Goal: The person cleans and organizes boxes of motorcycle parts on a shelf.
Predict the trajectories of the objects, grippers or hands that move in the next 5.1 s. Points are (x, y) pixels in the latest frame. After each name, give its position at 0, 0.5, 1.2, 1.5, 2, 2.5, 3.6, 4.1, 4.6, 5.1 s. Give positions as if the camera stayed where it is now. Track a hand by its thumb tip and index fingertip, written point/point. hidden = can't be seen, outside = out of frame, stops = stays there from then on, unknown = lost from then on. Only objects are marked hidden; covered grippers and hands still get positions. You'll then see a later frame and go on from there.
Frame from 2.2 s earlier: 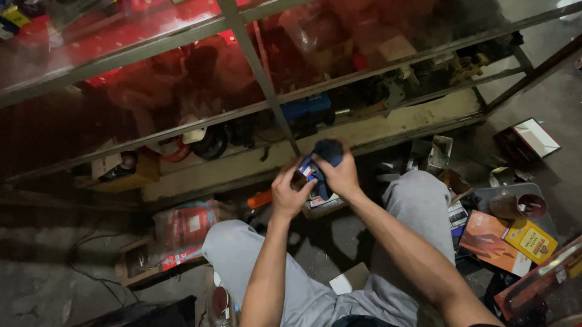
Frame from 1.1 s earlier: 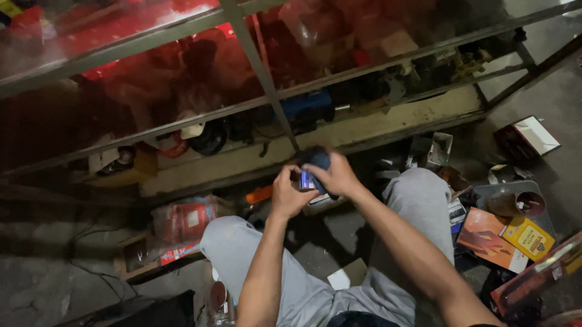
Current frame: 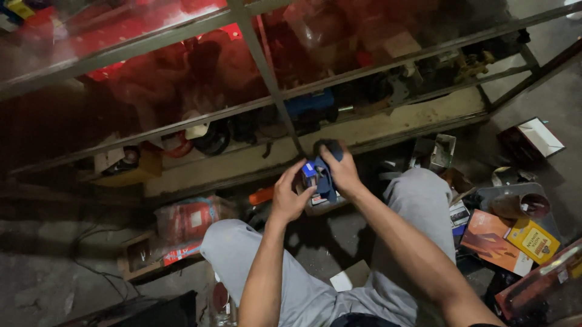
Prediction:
small blue, red and white parts box: (308, 171) (307, 177) (301, 182) (297, 173) (301, 184) (301, 177) (290, 177) (287, 171) (303, 174) (285, 169)
dark blue cleaning cloth: (326, 167) (319, 164) (318, 170) (318, 186) (317, 180) (324, 170) (303, 185) (320, 177) (325, 178) (309, 194)
left hand: (313, 188)/(302, 159) (315, 194)/(300, 160) (311, 195)/(294, 168) (305, 187)/(290, 162) (310, 192)/(296, 167) (311, 188)/(291, 164) (281, 174)/(282, 170) (272, 171)/(286, 162) (299, 185)/(297, 162) (274, 177)/(284, 158)
right hand: (320, 151)/(320, 143) (309, 161)/(313, 147) (308, 177)/(304, 162) (312, 195)/(304, 180) (315, 189)/(307, 176) (315, 174)/(311, 162) (300, 197)/(294, 177) (316, 176)/(315, 160) (318, 176)/(319, 161) (309, 202)/(302, 184)

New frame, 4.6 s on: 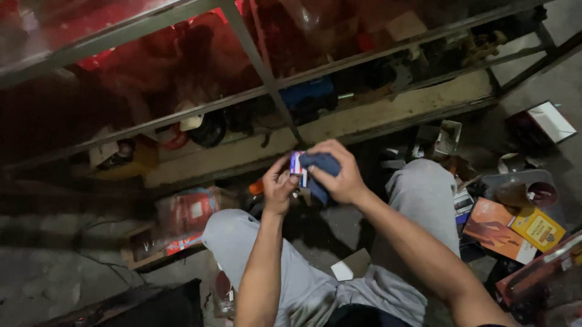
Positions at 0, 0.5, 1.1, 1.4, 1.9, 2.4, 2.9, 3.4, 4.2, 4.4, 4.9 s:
small blue, red and white parts box: (298, 167) (279, 163) (270, 164) (279, 167) (280, 171) (280, 170) (281, 171) (283, 173) (274, 164) (279, 167) (282, 167)
dark blue cleaning cloth: (319, 171) (304, 189) (304, 182) (302, 178) (310, 173) (312, 177) (306, 177) (298, 190) (306, 182) (306, 183) (314, 178)
left hand: (294, 179)/(291, 155) (268, 172)/(278, 151) (252, 173)/(271, 158) (265, 176)/(282, 158) (259, 177)/(281, 158) (263, 169)/(274, 154) (268, 167)/(275, 156) (272, 168)/(280, 164) (262, 169)/(267, 154) (268, 167)/(279, 157) (272, 170)/(282, 161)
right hand: (312, 169)/(312, 153) (304, 196)/(296, 179) (297, 186)/(296, 170) (295, 176)/(297, 162) (302, 172)/(302, 157) (303, 177)/(302, 160) (298, 176)/(299, 158) (295, 195)/(288, 179) (298, 185)/(294, 171) (299, 186)/(293, 171) (307, 177)/(302, 163)

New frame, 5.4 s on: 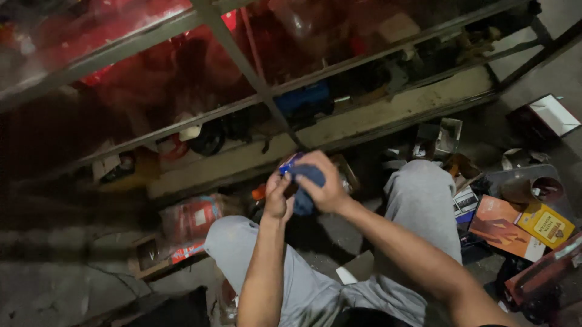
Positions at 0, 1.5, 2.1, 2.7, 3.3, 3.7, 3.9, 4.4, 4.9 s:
dark blue cleaning cloth: (306, 183) (310, 179) (314, 172) (317, 169) (312, 176) (315, 171) (313, 172) (311, 184) (313, 173)
left hand: (288, 174)/(294, 157) (306, 189)/(282, 154) (296, 182)/(277, 149) (286, 183)/(283, 150) (285, 178)/(297, 157) (288, 184)/(290, 154) (283, 182)/(292, 158) (294, 184)/(297, 155) (288, 179)/(292, 155)
right hand: (301, 175)/(301, 161) (307, 184)/(299, 168) (307, 167)/(307, 153) (310, 166)/(308, 154) (305, 169)/(308, 156) (307, 172)/(307, 159) (308, 167)/(311, 154) (306, 177)/(308, 163) (310, 167)/(312, 153)

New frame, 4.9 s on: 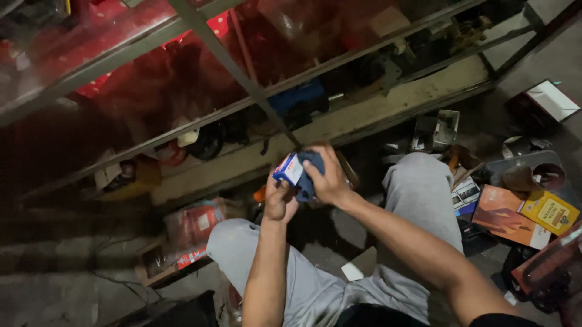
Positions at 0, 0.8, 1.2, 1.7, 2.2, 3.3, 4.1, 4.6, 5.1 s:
small blue, red and white parts box: (288, 170) (286, 171) (284, 177) (285, 186) (282, 173) (294, 165) stops
left hand: (284, 180)/(288, 156) (271, 174)/(286, 161) (270, 176)/(286, 172) (275, 177)/(291, 161) (269, 169)/(278, 164) (291, 183)/(272, 160) (292, 184)/(277, 167) stops
right hand: (306, 167)/(307, 152) (305, 175)/(302, 161) (304, 176)/(301, 163) (299, 186)/(299, 162) (300, 166)/(303, 155) (301, 172)/(302, 155) stops

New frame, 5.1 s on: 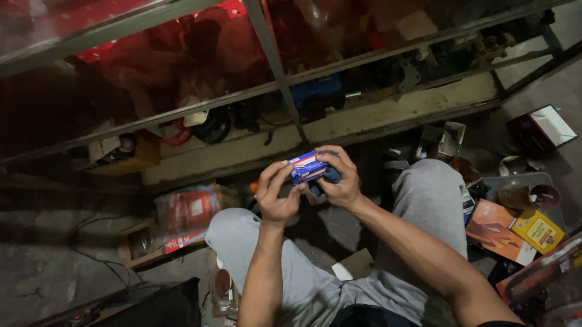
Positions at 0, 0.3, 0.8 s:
right hand: (316, 175)/(318, 156) (314, 176)/(318, 158) (319, 188)/(319, 164)

